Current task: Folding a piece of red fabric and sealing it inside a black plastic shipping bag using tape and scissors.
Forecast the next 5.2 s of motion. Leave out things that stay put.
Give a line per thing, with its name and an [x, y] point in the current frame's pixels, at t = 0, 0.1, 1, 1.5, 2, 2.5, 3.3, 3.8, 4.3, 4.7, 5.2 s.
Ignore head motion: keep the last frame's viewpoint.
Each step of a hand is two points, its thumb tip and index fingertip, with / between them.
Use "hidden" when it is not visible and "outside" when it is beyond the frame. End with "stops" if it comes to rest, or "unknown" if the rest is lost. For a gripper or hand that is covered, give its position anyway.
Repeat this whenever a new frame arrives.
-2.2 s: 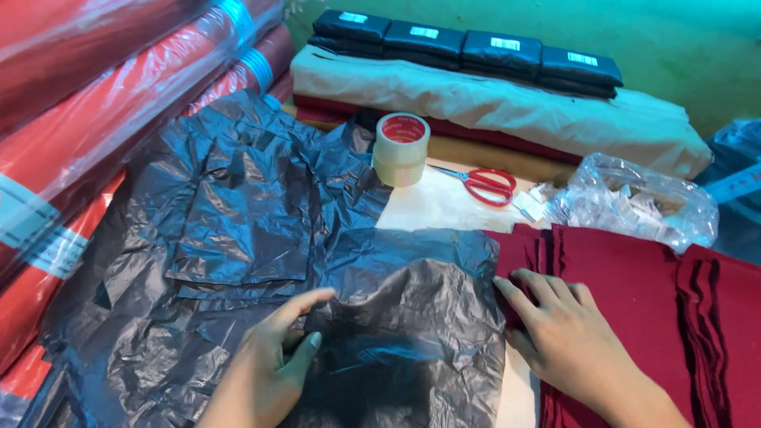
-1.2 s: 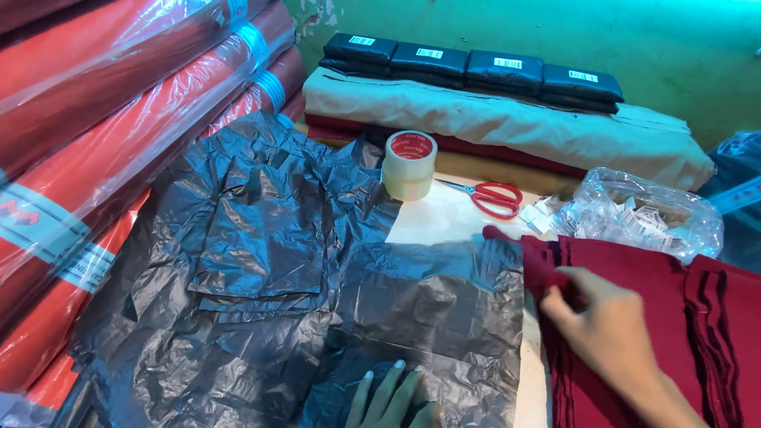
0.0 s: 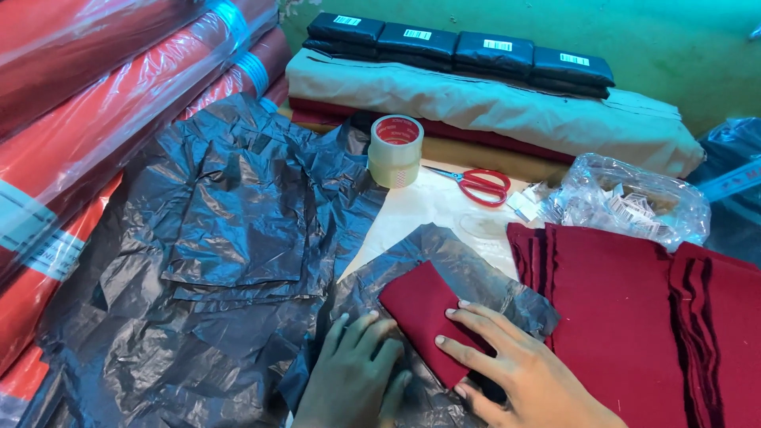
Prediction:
black plastic shipping bag: [434, 339] [426, 340] [426, 340] [426, 340] [426, 340] [428, 334] [429, 335] [417, 344] [467, 325] [492, 324] [486, 319]
small folded red fabric: [434, 321] [433, 321] [436, 321] [438, 318] [441, 318] [442, 317] [460, 313] [460, 313] [460, 313] hidden hidden
left hand: [407, 379]/[404, 346] [413, 362]/[407, 337] [450, 349]/[422, 283] [457, 362]/[437, 294] [461, 364]/[443, 291] [462, 369]/[451, 304] [440, 393]/[427, 328] [330, 397]/[312, 413] [457, 299]/[437, 325] [500, 267]/[491, 276] [490, 293]/[488, 281]
right hand: [460, 383]/[434, 340] [457, 387]/[432, 344] [467, 374]/[446, 315] [454, 389]/[445, 323] [480, 340]/[480, 287] [510, 319]/[506, 280] [542, 303]/[539, 286] [537, 303]/[530, 300] [535, 305]/[530, 298] [567, 276]/[521, 279] [540, 312]/[534, 274]

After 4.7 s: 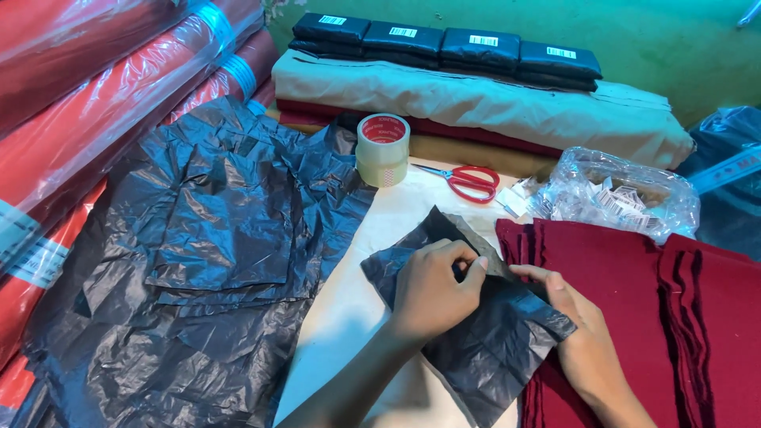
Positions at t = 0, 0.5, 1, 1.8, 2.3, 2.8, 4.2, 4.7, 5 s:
black plastic shipping bag: [476, 319] [471, 314] [467, 319] [440, 337] [425, 335] [429, 330] stops
left hand: [485, 261]/[478, 271] [476, 288]/[476, 276] [472, 309]/[463, 286] [444, 328]/[449, 300] [465, 356]/[465, 304] [461, 378]/[468, 325] [413, 341]/[416, 296] [432, 357]/[446, 311] [432, 365]/[433, 329]
right hand: [552, 269]/[509, 273] [527, 306]/[522, 268] [522, 320]/[500, 303] [479, 322]/[471, 298] [485, 353]/[479, 329] [481, 413]/[492, 409] [456, 387]/[455, 330] [446, 383]/[450, 324] [447, 366]/[447, 326]

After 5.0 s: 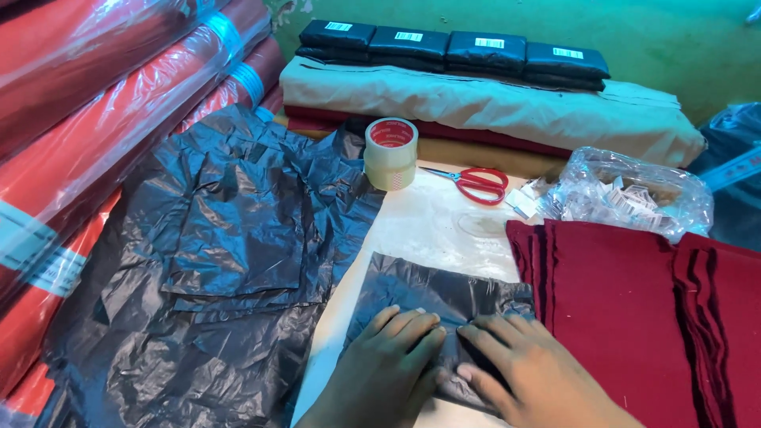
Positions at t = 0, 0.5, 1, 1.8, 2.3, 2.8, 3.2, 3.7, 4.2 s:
black plastic shipping bag: [442, 331] [440, 331] [436, 350] [424, 345] [412, 345] [422, 346] [425, 351] [434, 355] [434, 357]
left hand: [446, 369]/[446, 333] [458, 407]/[448, 343] [451, 406]/[446, 343] [387, 364]/[383, 363] [343, 321]/[371, 293] [378, 326]/[398, 321] [405, 367]/[401, 329] [431, 395]/[442, 344] [430, 398]/[434, 340]
right hand: [461, 370]/[459, 329] [468, 296]/[469, 282] [480, 348]/[472, 335] [473, 376]/[464, 363] [472, 375]/[470, 367] [474, 377]/[455, 357] [462, 388]/[455, 373] [491, 385]/[479, 361] [493, 371]/[489, 338]

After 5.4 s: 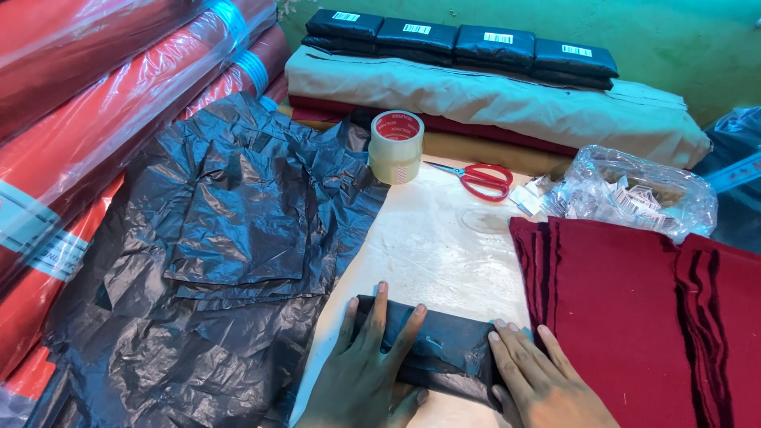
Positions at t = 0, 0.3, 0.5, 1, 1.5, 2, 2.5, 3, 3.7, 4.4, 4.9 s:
left hand: [430, 392]/[426, 309] [434, 388]/[418, 307] [436, 389]/[406, 299] [436, 389]/[399, 299] [430, 388]/[409, 308] [434, 395]/[411, 308] [434, 395]/[410, 308] [435, 396]/[410, 309] [434, 394]/[412, 310] [434, 394]/[406, 306] [424, 396]/[386, 301]
right hand: [496, 387]/[491, 334] [499, 383]/[494, 333] [494, 386]/[494, 332] [493, 388]/[493, 332] [494, 394]/[505, 333] [533, 379]/[529, 355] [524, 359]/[509, 329] [520, 350]/[509, 319] [550, 346]/[526, 318] [502, 388]/[497, 367] [504, 364]/[512, 358]

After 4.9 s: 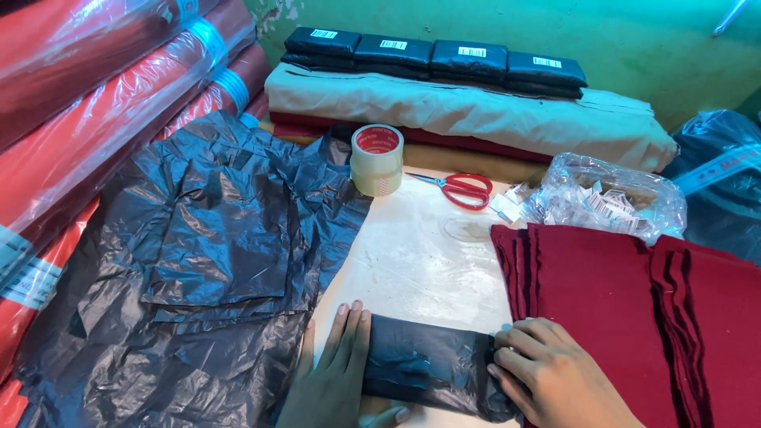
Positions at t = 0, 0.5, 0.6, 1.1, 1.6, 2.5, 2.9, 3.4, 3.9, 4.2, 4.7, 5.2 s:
red-handled scissors: [457, 188] [457, 188] [457, 188] [457, 188] [457, 188] [457, 188] [457, 188] [457, 188] [457, 188] [457, 188] [454, 187] [448, 303]
left hand: [412, 408]/[369, 313] [403, 406]/[366, 317] [403, 403]/[364, 317] [407, 406]/[368, 316] [408, 405]/[366, 318] [407, 408]/[367, 315] [409, 406]/[366, 312] [410, 408]/[368, 314] [413, 404]/[372, 307] [409, 403]/[401, 348] [397, 392]/[392, 352] [388, 384]/[388, 361]
right hand: [489, 372]/[497, 365] [492, 371]/[502, 342] [494, 372]/[502, 344] [470, 399]/[465, 369] [469, 419]/[474, 381] [482, 403]/[483, 379] [496, 391]/[480, 347] [496, 393]/[479, 347] [499, 382]/[486, 336] [483, 225]/[492, 238] [470, 195]/[470, 176] [481, 318]/[452, 290]

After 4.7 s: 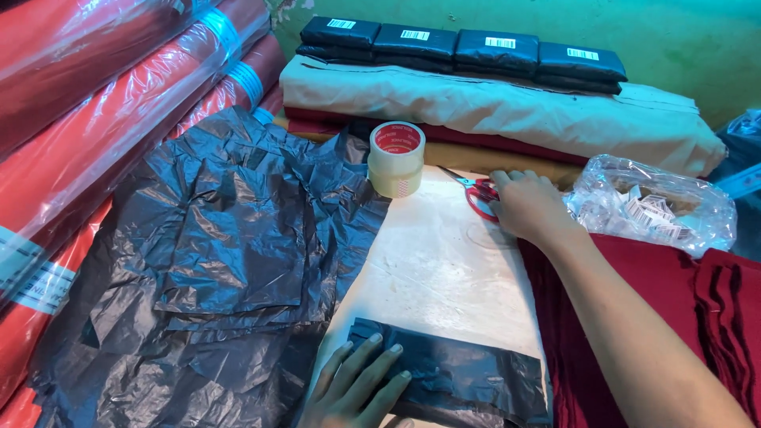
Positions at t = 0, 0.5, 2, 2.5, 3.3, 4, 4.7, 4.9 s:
red-handled scissors: [476, 191] [473, 328] [493, 350] stops
clear tape roll with red core: [396, 147] [396, 147] [420, 146] [504, 273] [486, 284] stops
left hand: [415, 418]/[411, 373] [407, 411]/[407, 385] [420, 165]/[411, 168] [509, 319]/[496, 327] [503, 326]/[489, 323] [508, 329]/[492, 322] stops
right hand: [493, 200]/[493, 180] [508, 341]/[476, 308] [532, 289]/[513, 274] [534, 313]/[509, 298] [518, 326]/[531, 299] [520, 327]/[535, 296] [522, 324]/[533, 298] [529, 320]/[534, 302]

